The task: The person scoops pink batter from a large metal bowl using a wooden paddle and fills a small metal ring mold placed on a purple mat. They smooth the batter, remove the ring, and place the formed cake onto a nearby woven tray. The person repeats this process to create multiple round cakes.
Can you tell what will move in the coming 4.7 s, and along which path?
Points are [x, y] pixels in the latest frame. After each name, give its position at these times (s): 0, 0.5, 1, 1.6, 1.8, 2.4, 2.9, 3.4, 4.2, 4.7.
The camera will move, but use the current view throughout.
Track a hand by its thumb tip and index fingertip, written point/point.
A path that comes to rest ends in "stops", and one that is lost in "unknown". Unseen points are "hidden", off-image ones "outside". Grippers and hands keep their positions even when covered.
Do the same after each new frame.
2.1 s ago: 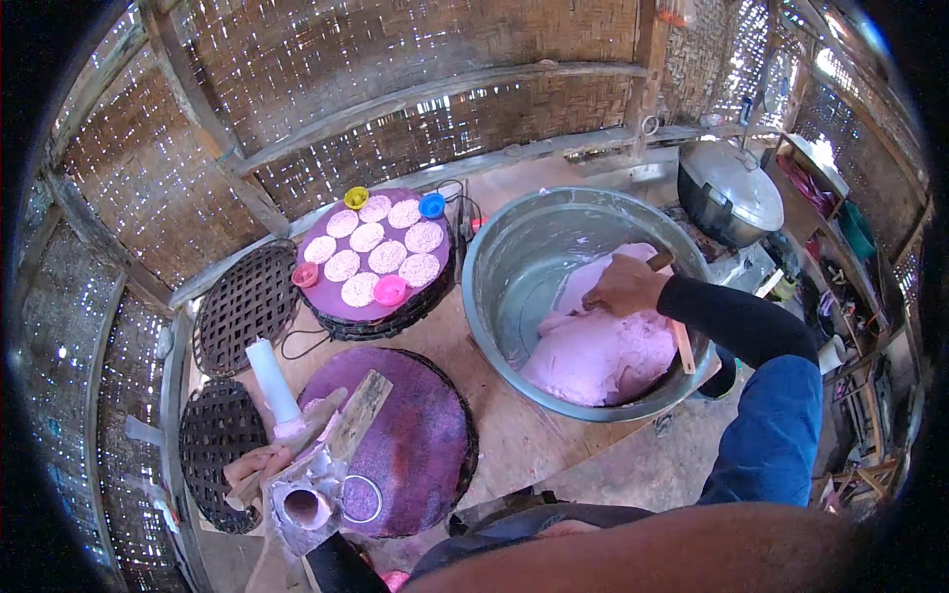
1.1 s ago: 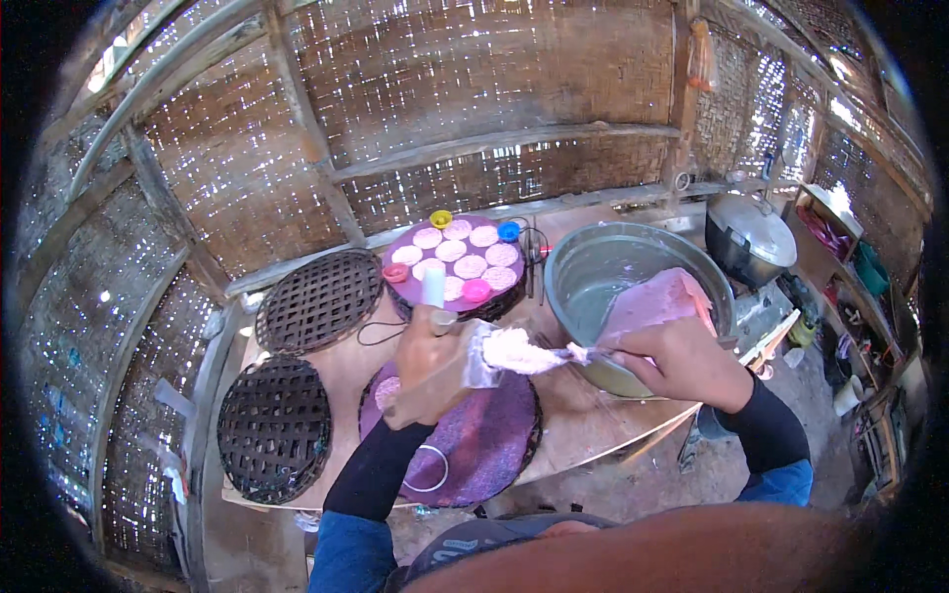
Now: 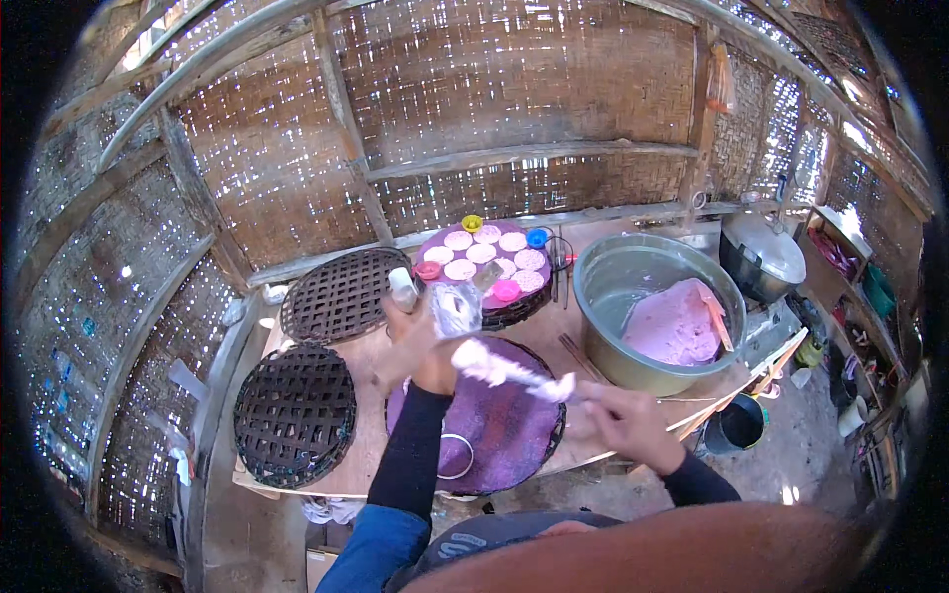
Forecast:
brass press barrel with wooden crossbar: [451, 313] [379, 357] [424, 420] [445, 456] [461, 461] [437, 421] [436, 431] [437, 438] [457, 433] [432, 444]
white plunger with wooden handle: [406, 296] [481, 399] [534, 387] [498, 435] [501, 439] [468, 394] [459, 401] [459, 416] [476, 409] [450, 425]
wooden-handled batter spatula: [555, 388] [696, 356] stops
left hand: [449, 303]/[423, 292] [387, 376]/[403, 351] [449, 421]/[436, 404] [468, 475]/[460, 448] [480, 478]/[465, 458] [462, 439]/[456, 410] [330, 384]/[360, 346] [352, 397]/[362, 389] [374, 393]/[382, 392] [351, 401]/[361, 402]
right hand: [598, 396]/[593, 380] [547, 363]/[497, 386] [536, 383]/[525, 353] [492, 479]/[490, 386] [489, 478]/[495, 397] [504, 421]/[487, 438] [501, 388]/[497, 432] [499, 413]/[504, 441] [517, 405]/[539, 435] [484, 423]/[516, 448]

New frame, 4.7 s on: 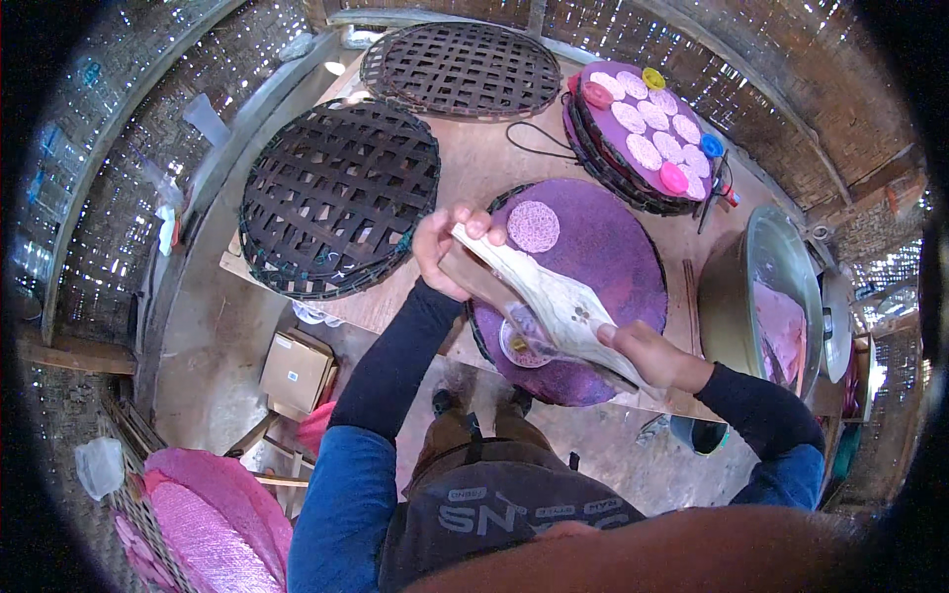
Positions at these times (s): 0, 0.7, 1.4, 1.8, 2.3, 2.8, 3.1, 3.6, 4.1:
brass press barrel with wooden crossbar: [526, 325] [547, 303] [399, 305] [401, 312] [452, 300] [459, 300] [538, 321] [619, 364] [585, 354]
white plunger with wooden handle: [564, 311] [590, 297] [408, 249] [405, 260] [470, 244] [474, 245] [593, 303] [655, 349] [618, 346]
small metal ring mold: [526, 339] [526, 339] [527, 334] [528, 334] [563, 342] [578, 355] [579, 365] stops
left hand: [436, 213]/[454, 223] [458, 179]/[502, 189] [458, 306]/[446, 271] [442, 315]/[432, 285] [504, 312]/[494, 271] [510, 317]/[500, 274] [582, 345]/[586, 301] [530, 209]/[601, 217] [518, 221]/[533, 247]
right hand: [600, 328]/[604, 366] [620, 323]/[619, 353] [531, 365]/[547, 300] [532, 362]/[546, 298] [592, 350]/[610, 318] [599, 341]/[601, 338] [672, 337]/[643, 328] [671, 351]/[635, 385] [638, 346]/[612, 382]

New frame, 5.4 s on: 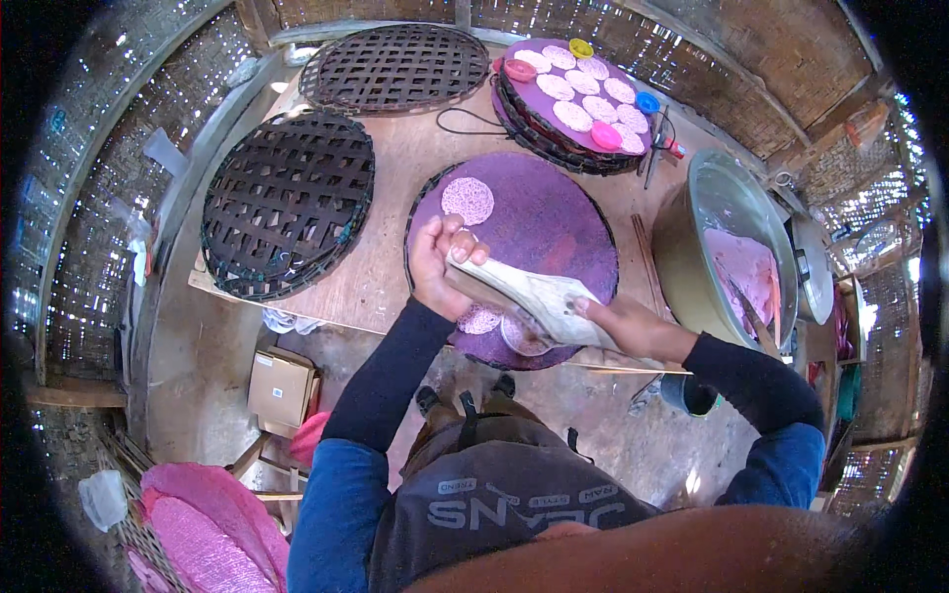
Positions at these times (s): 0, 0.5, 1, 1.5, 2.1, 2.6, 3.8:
brass press barrel with wooden crossbar: [525, 322] [533, 310] [510, 297] [375, 294] [366, 296] [402, 326] [588, 338]
white plunger with wooden handle: [558, 304] [564, 295] [548, 276] [375, 248] [360, 251] [425, 278] [733, 274]
small metal ring mold: [528, 329] [528, 329] [528, 329] [528, 326] [519, 263] stops
left hand: [431, 215]/[446, 229] [444, 199]/[467, 210] [544, 323]/[552, 253] [425, 287]/[412, 259] [410, 283]/[401, 260] [461, 289]/[451, 252] [637, 332]/[642, 280]
right hand: [578, 304]/[603, 346] [584, 300]/[609, 334] [587, 274]/[571, 315] [525, 359]/[539, 288] [516, 290]/[530, 218] [579, 250]/[567, 223] [811, 274]/[800, 279]

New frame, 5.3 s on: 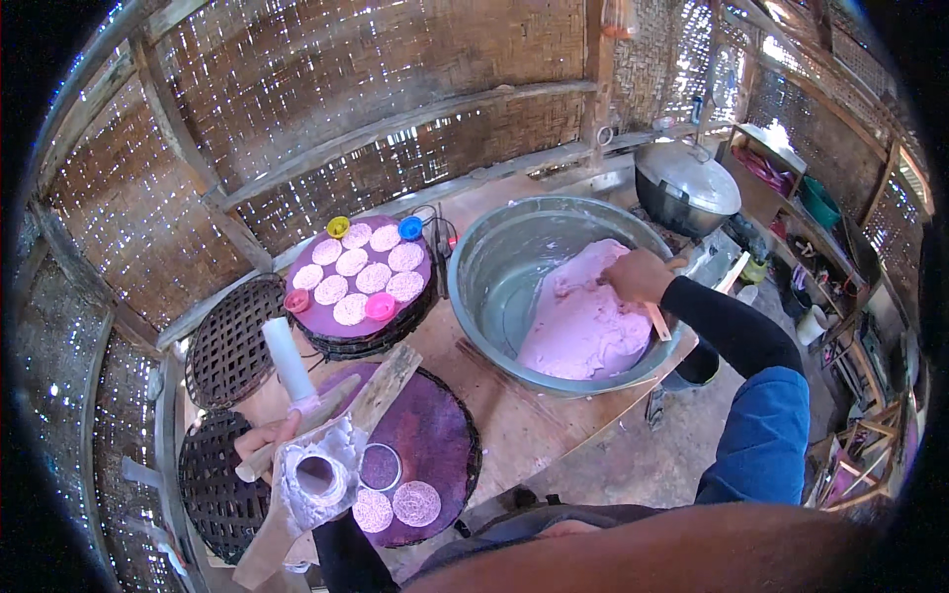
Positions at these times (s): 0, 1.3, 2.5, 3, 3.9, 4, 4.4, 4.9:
brass press barrel with wooden crossbar: [316, 474] [387, 408] [241, 471] [329, 502] [366, 492] [373, 483] [333, 451] [358, 461]
white plunger with wooden handle: [308, 411] [335, 358] [364, 504] [412, 489] [361, 495] [363, 474] [348, 419] [369, 437]
wooden-handled batter spatula: [645, 271] [471, 414] [622, 322] stops
left hand: [300, 423]/[306, 420] [393, 388]/[378, 375] [276, 492]/[269, 457] [349, 504]/[333, 490] [397, 511]/[383, 483] [395, 496]/[378, 465] [228, 421]/[252, 367] [265, 429]/[276, 427]
right hand: [621, 285]/[614, 281] [468, 458]/[446, 430] [448, 425]/[398, 452] [411, 497]/[398, 437] [374, 533]/[341, 454] [373, 512]/[354, 447] [395, 422]/[409, 442] [398, 428]/[418, 455]

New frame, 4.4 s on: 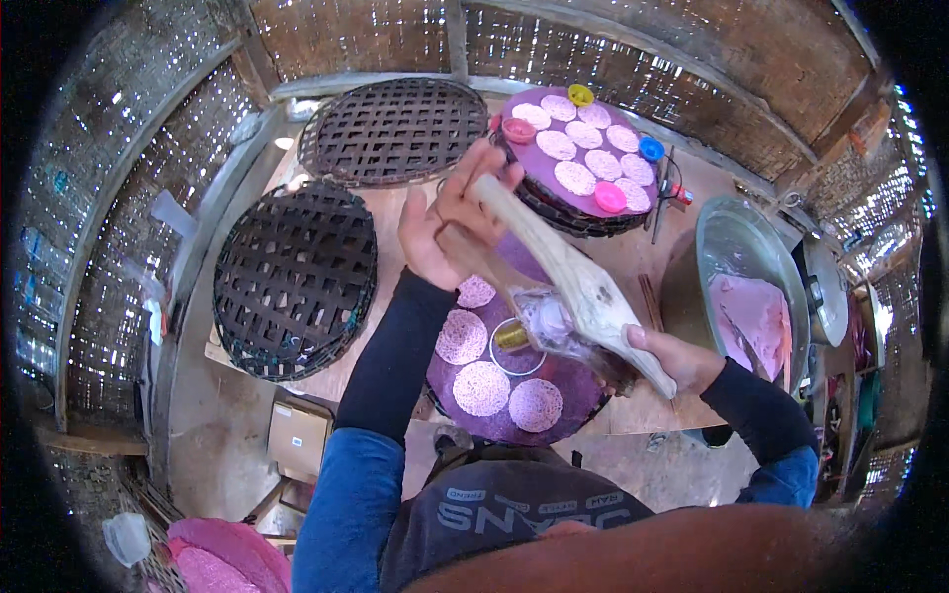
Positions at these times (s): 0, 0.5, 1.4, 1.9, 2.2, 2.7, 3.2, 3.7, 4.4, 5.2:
brass press barrel with wooden crossbar: [544, 319] [525, 336] [542, 336] [500, 331] [520, 338] [523, 320] [461, 294] [369, 325] [411, 311] [536, 282]
white plunger with wooden handle: [593, 296] [559, 318] [574, 320] [533, 318] [549, 320] [556, 305] [502, 266] [374, 278] [427, 269] [559, 260]
small metal ring mold: [517, 345] [517, 345] [517, 345] [517, 345] [517, 345] [517, 345] [517, 345] [518, 347] [524, 292] [524, 292]
left hand: [432, 209]/[502, 166] [431, 240]/[455, 247] [456, 246]/[466, 260] [413, 241]/[423, 255] [428, 247]/[438, 266] [431, 220]/[455, 231] [515, 314]/[504, 276] [420, 321]/[407, 292] [456, 315]/[444, 285] [448, 171]/[461, 194]
right hand: [627, 327]/[590, 347] [585, 326]/[563, 358] [602, 324]/[609, 358] [560, 325]/[594, 366] [576, 329]/[609, 360] [584, 316]/[608, 345] [591, 282]/[556, 306] [531, 377]/[523, 308] [533, 306]/[552, 242] [577, 268]/[570, 310]

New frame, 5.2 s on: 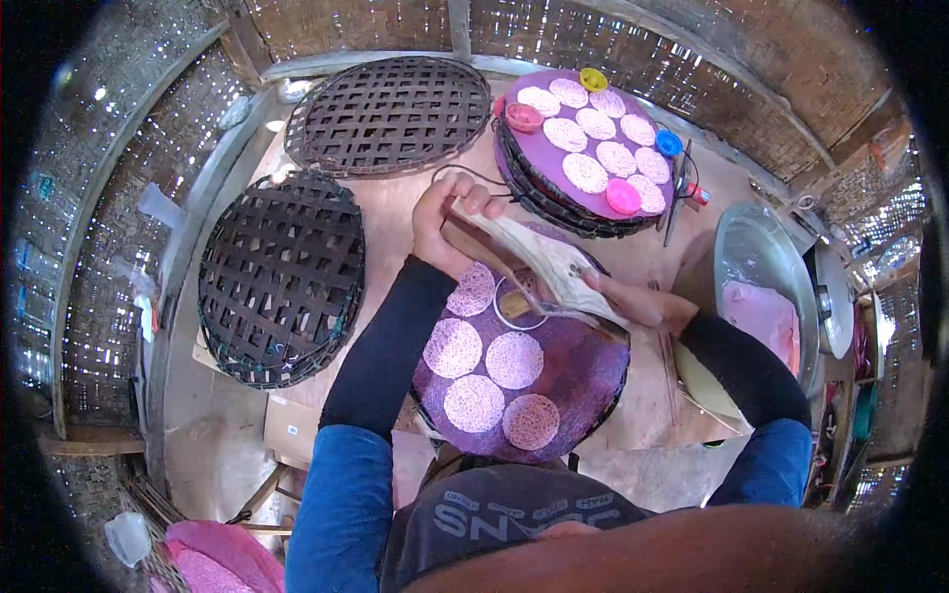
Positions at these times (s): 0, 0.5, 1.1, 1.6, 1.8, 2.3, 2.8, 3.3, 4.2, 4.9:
brass press barrel with wooden crossbar: [537, 294] [530, 300] [534, 282] [538, 271] [540, 265] [548, 224] [482, 399] [479, 450] [452, 376] [458, 385]
white plunger with wooden handle: [564, 270] [556, 278] [561, 261] [572, 261] [576, 257] [591, 225] [539, 465] [566, 577] [510, 253] [471, 280]
wooden-handled batter spatula: [762, 386] [762, 386] [762, 386] [762, 386] [762, 386] [762, 386] [762, 386] [762, 386] [751, 380] [776, 305]
left hand: [440, 167]/[454, 194] [436, 196]/[443, 216] [441, 185]/[445, 212] [513, 253]/[524, 251] [515, 267]/[527, 262] [504, 279]/[501, 241] [547, 419]/[569, 377] [447, 474]/[460, 446] [476, 321]/[458, 287] [468, 319]/[452, 292]
right hand: [583, 276]/[572, 319] [581, 278]/[592, 320] [587, 268]/[616, 299] [594, 272]/[609, 306] [599, 269]/[610, 308] [616, 252]/[608, 287] [649, 326]/[657, 273] [560, 571]/[611, 533] [756, 390]/[761, 379] [771, 309]/[771, 309]

